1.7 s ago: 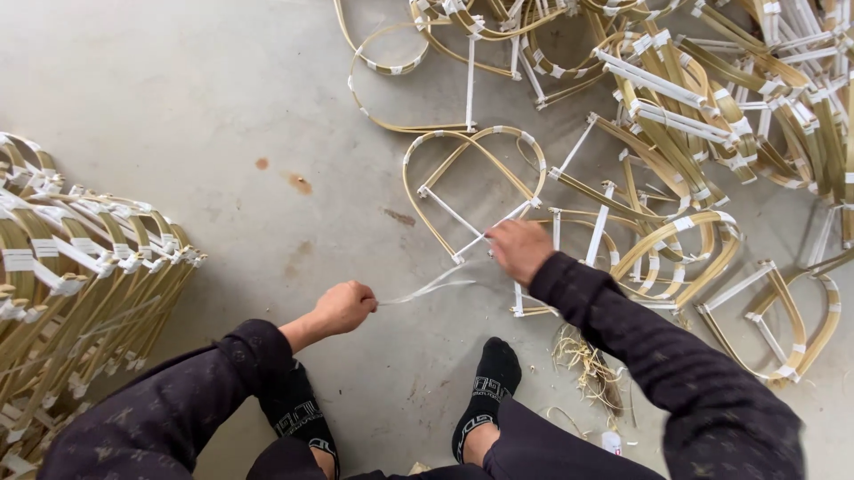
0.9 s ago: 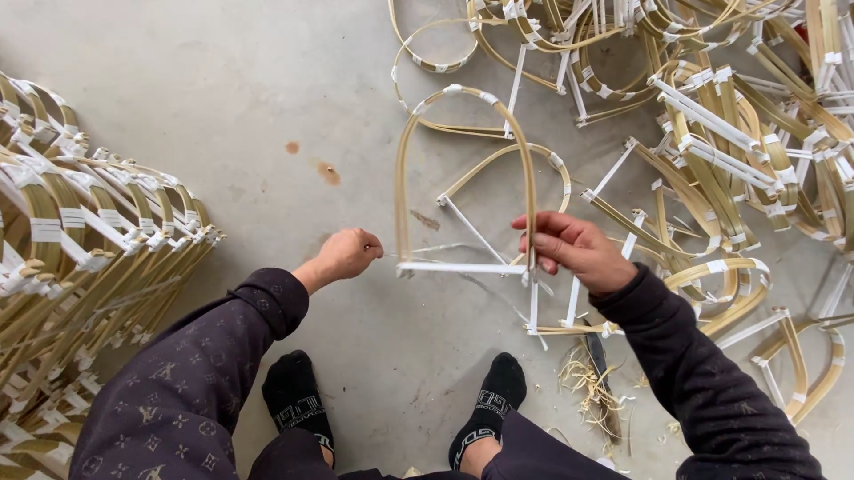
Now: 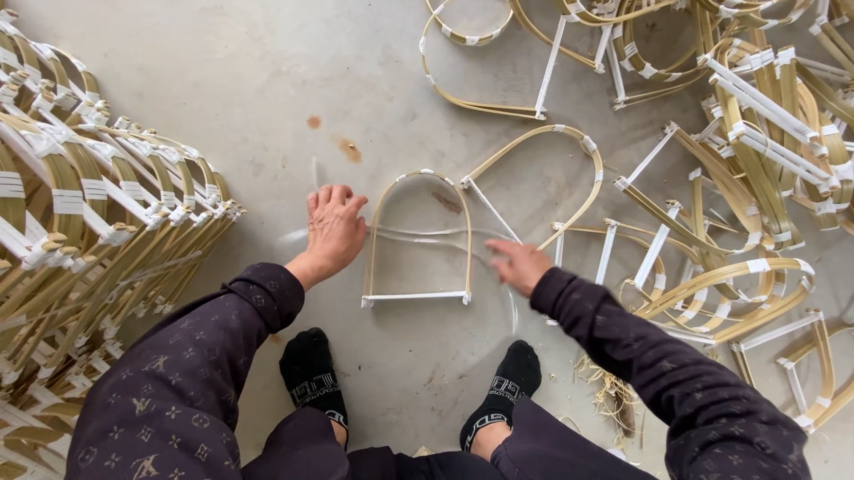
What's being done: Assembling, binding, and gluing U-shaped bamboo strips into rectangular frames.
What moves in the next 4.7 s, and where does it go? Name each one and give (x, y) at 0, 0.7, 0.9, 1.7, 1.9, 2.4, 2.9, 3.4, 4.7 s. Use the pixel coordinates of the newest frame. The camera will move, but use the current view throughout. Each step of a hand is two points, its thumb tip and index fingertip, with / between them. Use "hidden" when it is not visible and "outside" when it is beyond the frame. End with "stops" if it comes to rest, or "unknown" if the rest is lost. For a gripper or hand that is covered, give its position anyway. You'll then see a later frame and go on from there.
U-shaped bamboo frame: (536, 187) (555, 119) (453, 215) (430, 233) (429, 233) (435, 231) stops
U-shaped bamboo frame: (603, 271) (603, 271) (603, 271) (609, 237) (608, 198) (471, 225) (441, 226) (479, 226) (435, 229)
U-shaped bamboo frame: (731, 301) (731, 301) (731, 301) (731, 301) (731, 301) (731, 301) (731, 301) (731, 301) (677, 286)
left hand: (362, 224)/(365, 204) (378, 223)/(372, 201) (373, 192)/(383, 203) (378, 228)/(376, 204) (378, 229)/(376, 204) (405, 194)/(411, 185) (434, 221)/(447, 206) (454, 263)/(461, 247) (388, 215)/(372, 178)
right hand: (499, 263)/(491, 244) (575, 180)/(571, 169) (521, 209)/(500, 211) (635, 197)/(628, 202) (643, 197)/(647, 177) (487, 287)/(461, 276) (562, 203)/(562, 173) (559, 200)/(558, 173) (736, 259)/(730, 236)

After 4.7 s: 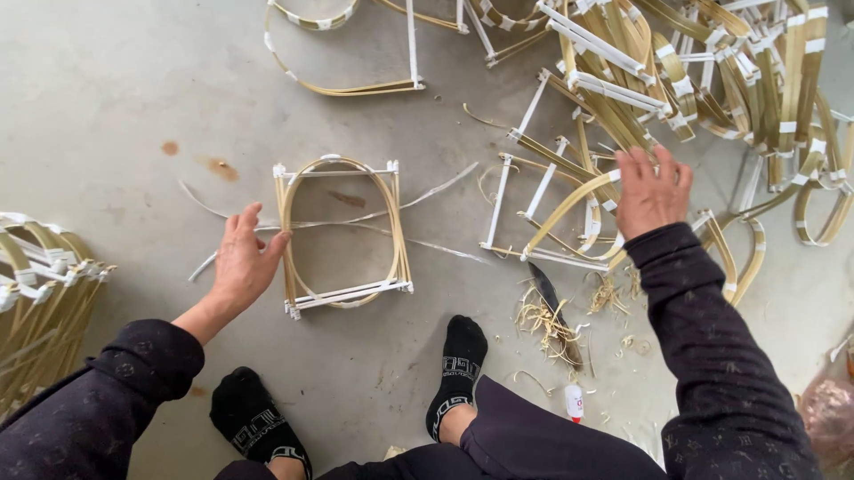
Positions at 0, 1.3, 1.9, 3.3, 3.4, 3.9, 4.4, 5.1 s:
U-shaped bamboo frame: (587, 220) (334, 245) (335, 239) hidden hidden hidden hidden hidden
U-shaped bamboo frame: (574, 133) (574, 133) (515, 156) (326, 241) (323, 249) (319, 256) stops
U-shaped bamboo frame: (547, 213) (547, 213) (547, 213) (547, 213) (547, 213) (517, 210) (569, 197) (446, 212)
left hand: (286, 234)/(256, 200) (278, 240)/(261, 212) (266, 226)/(246, 206) (253, 221)/(261, 220) (260, 225)/(256, 219) (259, 229)/(244, 205) (265, 213)/(261, 188) (381, 265)/(369, 192)
right hand: (626, 183)/(616, 162) (475, 239)/(486, 201) (511, 266)/(495, 246) (404, 240)/(394, 230) (433, 235)/(434, 214) (510, 254)/(514, 249) (624, 186)/(613, 182) (539, 195)/(514, 182)

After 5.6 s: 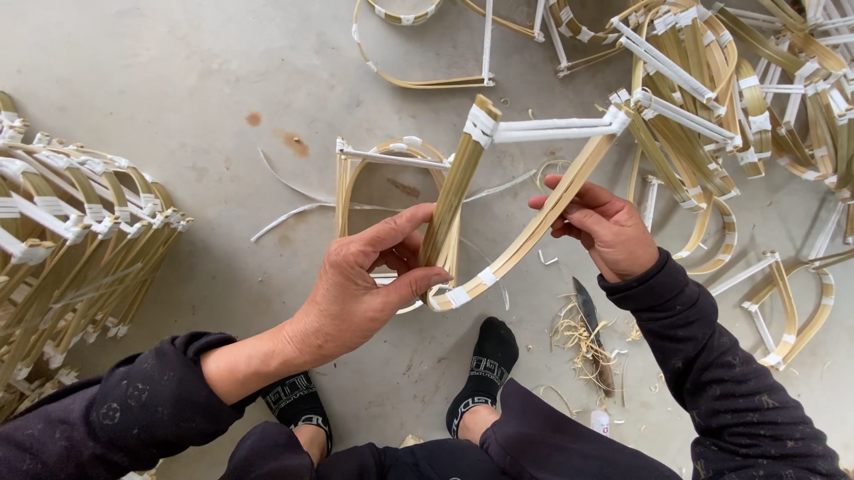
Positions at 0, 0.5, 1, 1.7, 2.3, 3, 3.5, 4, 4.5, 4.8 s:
U-shaped bamboo frame: (514, 200) (406, 217) (393, 218) (400, 213) (392, 219) (392, 219) hidden hidden hidden hidden
U-shaped bamboo frame: hidden (658, 148) (658, 148) (616, 167) (390, 238) (410, 205) (394, 221) (394, 221) (394, 221) hidden
U-shaped bamboo frame: hidden hidden hidden (567, 151) (567, 151) (567, 151) (562, 154) (649, 104) (418, 234) (383, 214)
left hand: (440, 279)/(439, 203) (345, 222)/(338, 183) (321, 209)/(331, 195) (333, 217)/(328, 196) (300, 162)/(331, 177) (330, 191)/(348, 223) (328, 211)/(312, 187) (323, 172)/(317, 143) (339, 170)/(351, 163) (331, 198)/(313, 163)
right hand: (569, 209)/(549, 182) (486, 233)/(472, 207) (462, 238)/(459, 231) (587, 218)/(592, 217) (496, 212)/(481, 204) (470, 267)/(465, 253) (564, 218)/(562, 209) (735, 133)/(758, 120) (451, 111)/(447, 113) (469, 137)/(482, 147)

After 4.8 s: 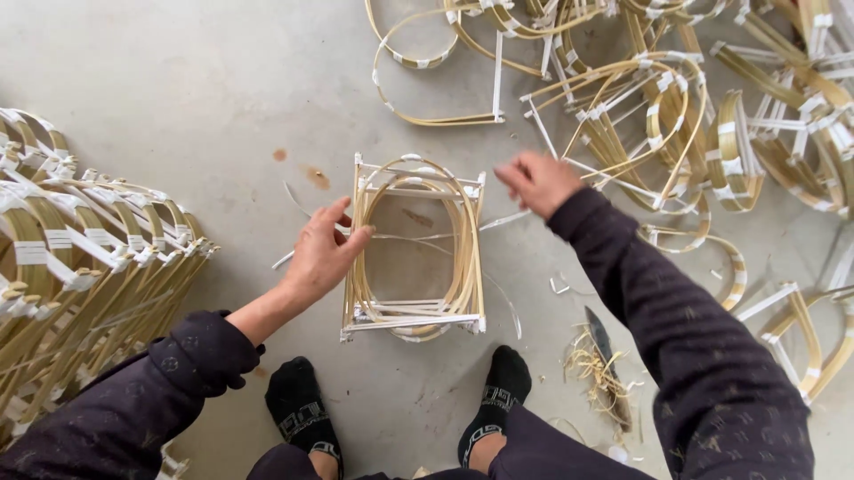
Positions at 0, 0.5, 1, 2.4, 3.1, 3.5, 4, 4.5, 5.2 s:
U-shaped bamboo frame: (415, 247) (418, 259) (426, 263) (426, 263) hidden hidden hidden hidden hidden
U-shaped bamboo frame: (617, 127) (617, 127) (622, 132) (462, 264) (420, 248) (442, 225) stops
U-shaped bamboo frame: hidden hidden hidden (637, 181) (637, 181) (637, 181) (635, 206) (767, 245) (794, 261)
U-shaped bamboo frame: hidden hidden hidden (573, 188) (573, 188) (573, 188) (573, 188) (573, 188) (634, 287)
left hand: (366, 230)/(350, 198) (374, 242)/(363, 204) (365, 222)/(356, 191) (329, 187)/(361, 196) (360, 219)/(355, 173) (356, 202)/(345, 161) (413, 216)/(417, 176) (539, 287)/(568, 247) (620, 325)/(660, 283)
right hand: (496, 176)/(508, 185) (494, 264)/(492, 238) (652, 189)/(657, 164) (545, 254)/(529, 248) (500, 279)/(496, 233) (600, 250)/(613, 219) (602, 251)/(607, 245) (656, 248)/(668, 239) (629, 333)/(622, 314)

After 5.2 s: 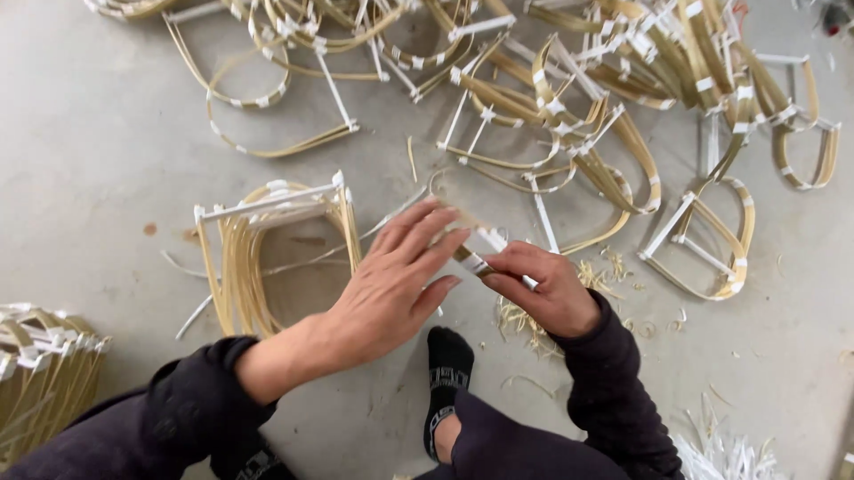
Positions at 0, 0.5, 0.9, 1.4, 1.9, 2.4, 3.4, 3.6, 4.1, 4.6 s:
U-shaped bamboo frame: (474, 240) (476, 335) (478, 347) (471, 355) (464, 356) (463, 356) (493, 291) (513, 259) (528, 254) (509, 261)
left hand: (449, 284)/(460, 233) (460, 349)/(457, 350) (453, 375)/(446, 379) (451, 369)/(444, 371) (449, 385)/(433, 386) (452, 377)/(443, 375) (463, 351)/(466, 337) (468, 368)/(475, 350) (443, 404)/(464, 380) (435, 403)/(466, 375)
right hand: (493, 282)/(483, 267) (498, 351)/(500, 352) (485, 368)/(492, 378) (485, 361)/(482, 365) (472, 378)/(473, 381) (478, 372)/(477, 369) (515, 349)/(507, 329) (522, 361)/(519, 346) (511, 385)/(508, 368) (510, 390)/(501, 375)

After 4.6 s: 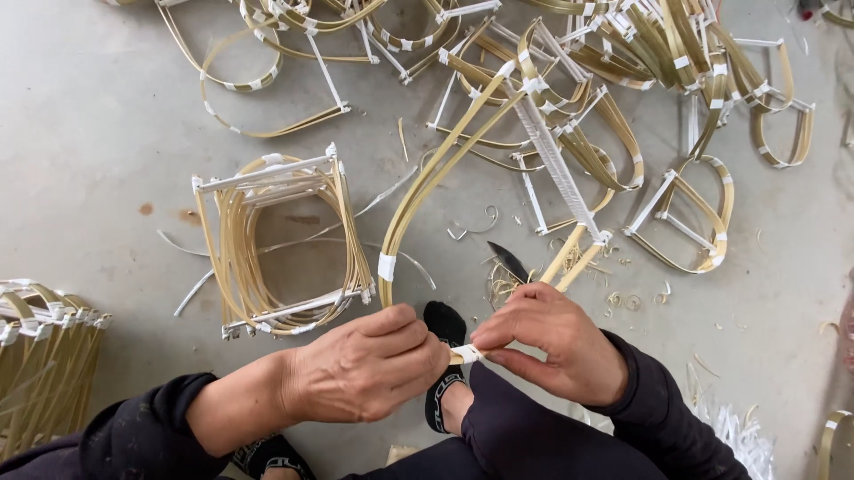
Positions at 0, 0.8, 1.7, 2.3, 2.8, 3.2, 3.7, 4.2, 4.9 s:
U-shaped bamboo frame: (487, 227) (468, 263) (466, 304) (447, 306) (439, 313) (437, 310) (419, 316) (412, 276) (465, 287)
small glue bottle with red cap: (569, 342) (569, 342) (569, 342) (569, 342) (569, 342) (569, 342) (569, 342) (562, 331) (582, 310)
left hand: (411, 372)/(442, 343) (448, 334)/(452, 319) (441, 348)/(456, 312) (430, 358)/(449, 327) (430, 363)/(449, 331) (432, 345)/(443, 313) (380, 336)/(384, 325) (370, 334)/(376, 302) (422, 358)/(441, 337)
right hand: (489, 359)/(479, 344) (497, 330)/(494, 315) (478, 342)/(477, 309) (475, 339)/(465, 327) (470, 339)/(463, 338) (477, 322)/(471, 308) (617, 332)/(621, 325) (555, 326)/(569, 317) (598, 307)/(578, 264)

